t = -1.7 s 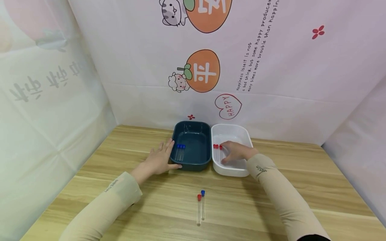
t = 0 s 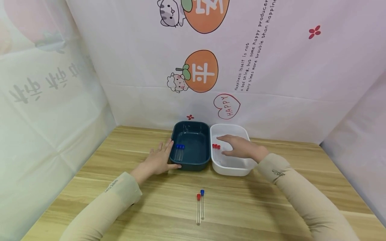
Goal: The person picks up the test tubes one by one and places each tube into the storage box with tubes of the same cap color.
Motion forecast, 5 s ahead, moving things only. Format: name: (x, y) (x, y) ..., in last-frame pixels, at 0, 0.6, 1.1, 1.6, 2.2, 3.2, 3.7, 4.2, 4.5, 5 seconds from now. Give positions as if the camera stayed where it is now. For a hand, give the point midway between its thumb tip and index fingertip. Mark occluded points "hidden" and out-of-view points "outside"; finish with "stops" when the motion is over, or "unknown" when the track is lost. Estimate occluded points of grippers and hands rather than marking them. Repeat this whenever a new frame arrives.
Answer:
right hand: (223, 146) (226, 144) (227, 148) (225, 159) (214, 180) (206, 198) (205, 199) stops

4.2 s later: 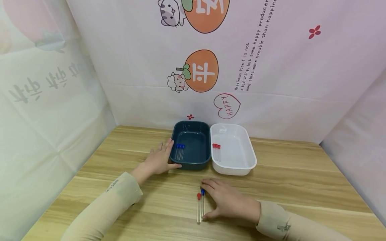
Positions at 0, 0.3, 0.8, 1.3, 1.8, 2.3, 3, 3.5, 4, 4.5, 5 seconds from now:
blue-capped test tube: (203, 204) (203, 204) (204, 204) (204, 201) (207, 192) (208, 182) (205, 168) (201, 161) (197, 154) (194, 153) (194, 149)
right hand: (205, 201) (204, 201) (205, 201) (206, 199) (209, 189) (211, 180) (207, 167) (203, 160) (198, 154) (196, 153) (195, 148)

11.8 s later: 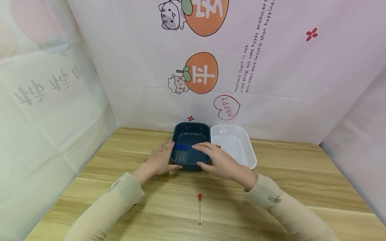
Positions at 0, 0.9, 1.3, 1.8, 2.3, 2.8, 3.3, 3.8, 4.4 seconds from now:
red-capped test tube: (200, 208) (200, 208) (200, 208) (200, 208) (200, 208) (200, 208) (200, 208) (202, 204) (206, 196)
right hand: (199, 156) (207, 177) (210, 185) (208, 197) (203, 205) (202, 206) (203, 207) (205, 200) (208, 192)

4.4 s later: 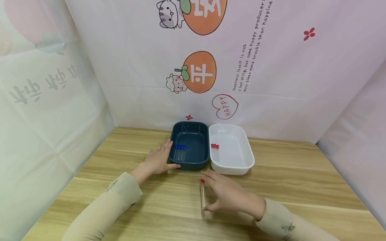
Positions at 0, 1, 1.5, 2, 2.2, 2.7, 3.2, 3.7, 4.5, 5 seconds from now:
red-capped test tube: (204, 195) (213, 172) (217, 163) (222, 156) (223, 154) (226, 151) (226, 152) (223, 153) stops
right hand: (206, 191) (217, 170) (221, 162) (226, 155) (228, 153) (230, 150) (231, 151) (227, 152) stops

